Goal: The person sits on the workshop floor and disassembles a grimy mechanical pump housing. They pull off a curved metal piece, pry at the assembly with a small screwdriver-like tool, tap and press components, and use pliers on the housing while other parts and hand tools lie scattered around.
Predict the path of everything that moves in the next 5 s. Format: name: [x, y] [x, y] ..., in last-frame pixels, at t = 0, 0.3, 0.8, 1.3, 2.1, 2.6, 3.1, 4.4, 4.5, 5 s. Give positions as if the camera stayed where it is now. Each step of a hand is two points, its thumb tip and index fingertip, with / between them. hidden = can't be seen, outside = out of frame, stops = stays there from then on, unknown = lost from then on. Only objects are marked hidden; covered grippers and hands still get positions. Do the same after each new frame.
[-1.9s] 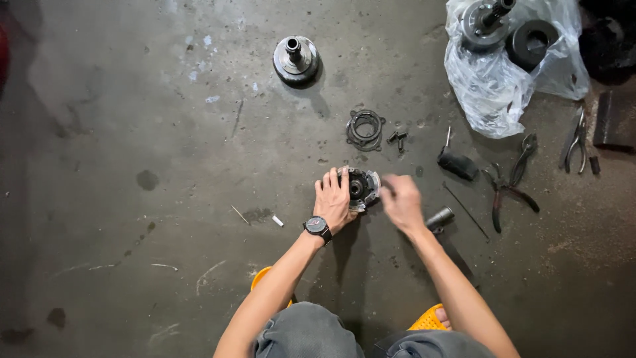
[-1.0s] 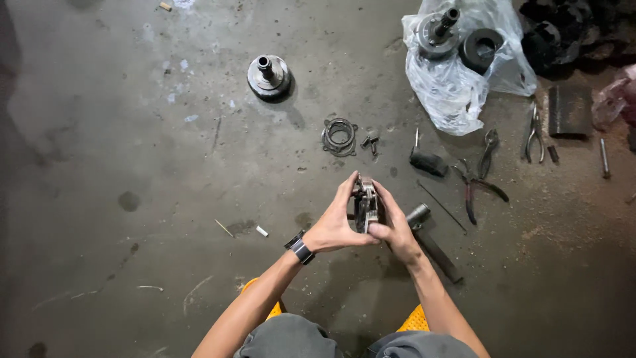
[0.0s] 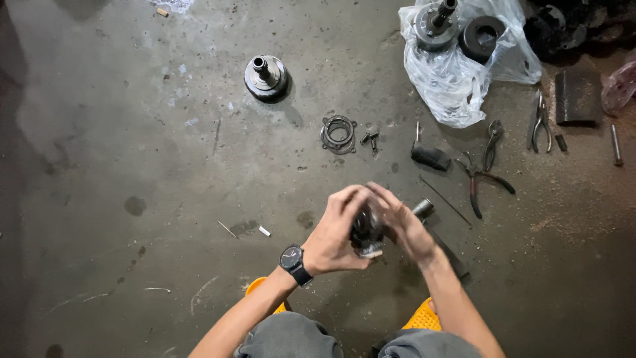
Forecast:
round metal pump housing with curved shoes: [366, 227] [368, 218] [364, 213] [364, 211] [344, 196] [342, 196] [341, 194] [347, 195] [346, 192] [346, 190]
left hand: [371, 258]/[363, 186] [374, 260]/[361, 183] [367, 247]/[362, 182] [365, 238]/[360, 181] [344, 224]/[329, 180] [351, 222]/[326, 178] [351, 220]/[327, 178] [339, 216]/[334, 169] [342, 218]/[336, 172] [353, 212]/[328, 175]
right hand: [394, 213]/[368, 188] [383, 220]/[361, 194] [365, 237]/[367, 184] [369, 229]/[368, 183] [361, 184]/[362, 176] [352, 176]/[365, 176] [349, 187]/[350, 177] [376, 189]/[374, 180] [374, 190]/[372, 180] [362, 177]/[374, 177]

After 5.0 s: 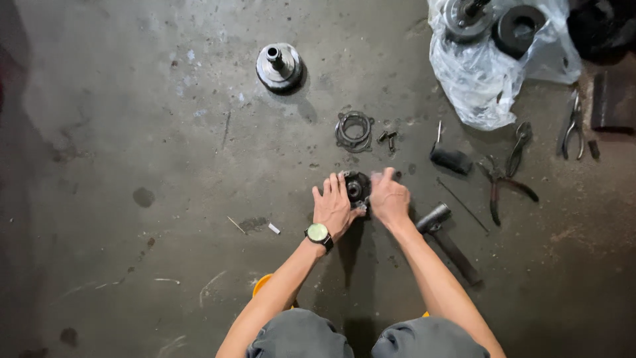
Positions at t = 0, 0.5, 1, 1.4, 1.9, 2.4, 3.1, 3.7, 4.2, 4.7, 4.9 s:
left hand: [362, 213]/[338, 174] [363, 212]/[338, 173] [363, 213]/[338, 172] [342, 208]/[330, 186] [359, 224]/[343, 182] [351, 218]/[344, 173] [358, 216]/[342, 173] [342, 210]/[341, 164] [352, 223]/[341, 179] stops
right hand: [373, 177]/[385, 178] [365, 183]/[367, 176] [391, 186]/[395, 174] [381, 175]/[381, 154] [373, 189]/[373, 183] [388, 188]/[387, 181] [361, 178]/[373, 171] [372, 192]/[379, 193] [361, 188]/[376, 188] [394, 178]/[402, 168] [396, 180]/[402, 175]

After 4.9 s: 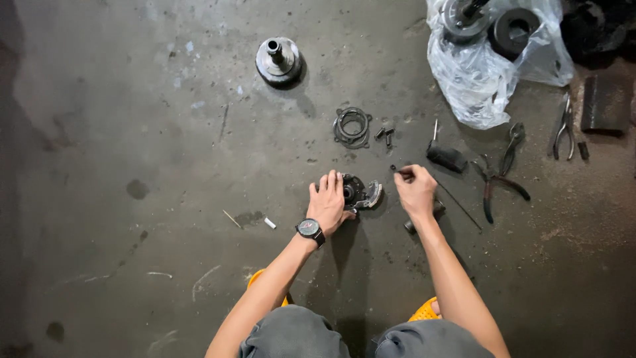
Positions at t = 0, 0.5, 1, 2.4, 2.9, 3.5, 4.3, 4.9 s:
round metal pump housing with curved shoes: [353, 191] [351, 193] [350, 193] [353, 192] [371, 198] [350, 193] [355, 189] [356, 187]
small black rubber bushing: [394, 168] [394, 168] [394, 168] [394, 168] [394, 168] [394, 168] [394, 168] [384, 179]
left hand: [352, 218]/[337, 173] [351, 212]/[338, 173] [352, 215]/[338, 173] [355, 218]/[342, 171] [377, 230]/[359, 167] [354, 215]/[364, 171] [361, 214]/[342, 172] [360, 214]/[341, 171]
right hand: [395, 176]/[401, 171] [358, 187]/[360, 179] [360, 191]/[363, 184] [377, 184]/[377, 171] [379, 211]/[371, 176] [381, 190]/[388, 178] [388, 177]/[395, 178] [379, 176]/[381, 169]

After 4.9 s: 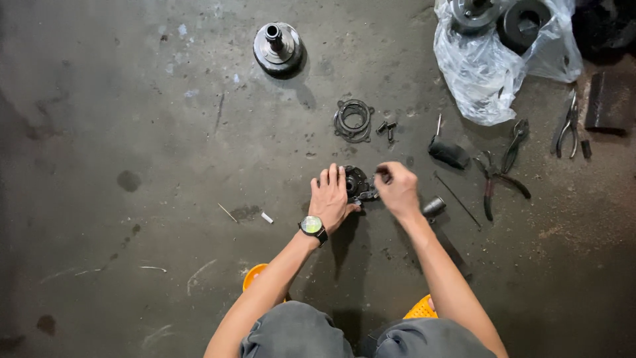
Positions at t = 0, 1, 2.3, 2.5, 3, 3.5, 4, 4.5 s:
small dark spring: [391, 134] [391, 134] [391, 134] [391, 134] [391, 134] [391, 134] [391, 134] [363, 153]
left hand: [358, 210]/[340, 167] [358, 211]/[340, 168] [358, 209]/[339, 165] [358, 209]/[339, 165] [359, 208]/[339, 164] [358, 208]/[341, 163] [350, 212]/[368, 168] [357, 156]/[353, 144]
right hand: [378, 173]/[380, 166] [389, 179]/[394, 164] [358, 177]/[363, 169] [359, 179]/[362, 169] [373, 175]/[377, 162] [376, 175]/[375, 159] [397, 158]/[398, 152] [365, 158]/[364, 154]

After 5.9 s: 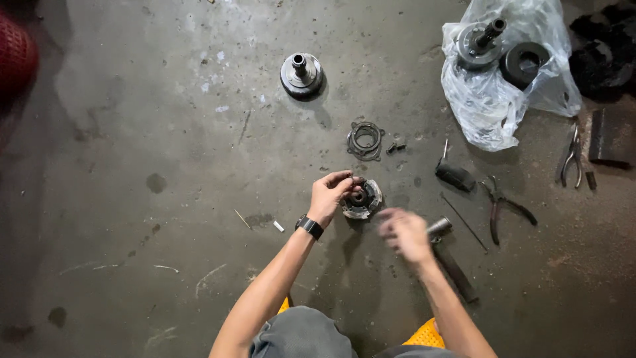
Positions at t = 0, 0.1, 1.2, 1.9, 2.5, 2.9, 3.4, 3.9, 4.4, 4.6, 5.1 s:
dark metal pliers: [378, 205] [368, 208] [369, 212] [367, 214] [367, 222] [368, 218] stops
small dark spring: [355, 183] [357, 184] [361, 192] [362, 193] [357, 182] [353, 181] [360, 190] [363, 196] stops
left hand: [349, 179]/[352, 172] [347, 180]/[351, 174] [354, 198]/[359, 189] [354, 198]/[362, 190] [347, 190]/[356, 179] [350, 186]/[350, 176] [350, 185]/[355, 178] [353, 199]/[358, 190] [353, 199]/[360, 191] [352, 198]/[361, 191] [358, 197]/[363, 189]
right hand: [405, 207]/[392, 213] [375, 215]/[363, 221] [368, 220]/[375, 227] [359, 228]/[359, 231] [365, 225]/[360, 239] [366, 222]/[357, 229] [364, 219]/[365, 235] [366, 223]/[375, 233] [360, 227]/[366, 234] [358, 227]/[364, 231] [367, 222]/[365, 225]

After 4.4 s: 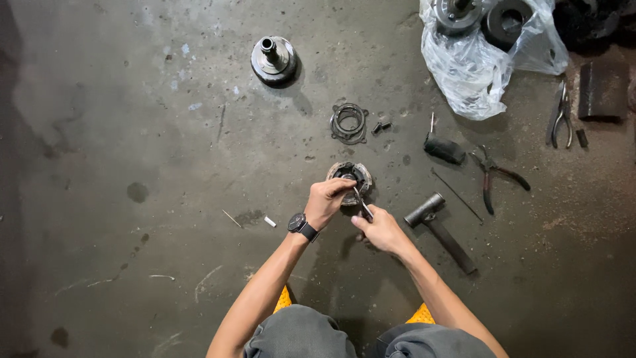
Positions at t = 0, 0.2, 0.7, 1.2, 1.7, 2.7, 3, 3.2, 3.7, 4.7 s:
dark metal pliers: [363, 204] [362, 203] [364, 204] [379, 193] [404, 190] [392, 172] [375, 214] [400, 191] [386, 214] [360, 193]
small dark spring: [354, 186] [355, 185] [357, 185] [366, 199] hidden hidden hidden hidden hidden hidden
small dark spring: [378, 127] [378, 127] [378, 127] [378, 127] [378, 127] [378, 127] [378, 127] [378, 127] [368, 139] [346, 163]
left hand: [346, 190]/[352, 181] [344, 189]/[353, 180] [350, 187]/[354, 179] [361, 203]/[362, 198] [353, 197]/[351, 192] [343, 203]/[327, 187] [333, 189]/[317, 169] [344, 152]/[337, 136] [372, 128]/[368, 123] [339, 169]/[342, 157]
right hand: [356, 217]/[362, 223] [354, 217]/[360, 221] [363, 211]/[361, 213] [372, 201]/[369, 197] [396, 190]/[398, 181] [381, 167]/[383, 164] [374, 194]/[372, 189] [395, 186]/[394, 180] [376, 218]/[369, 218] [357, 202]/[360, 208]

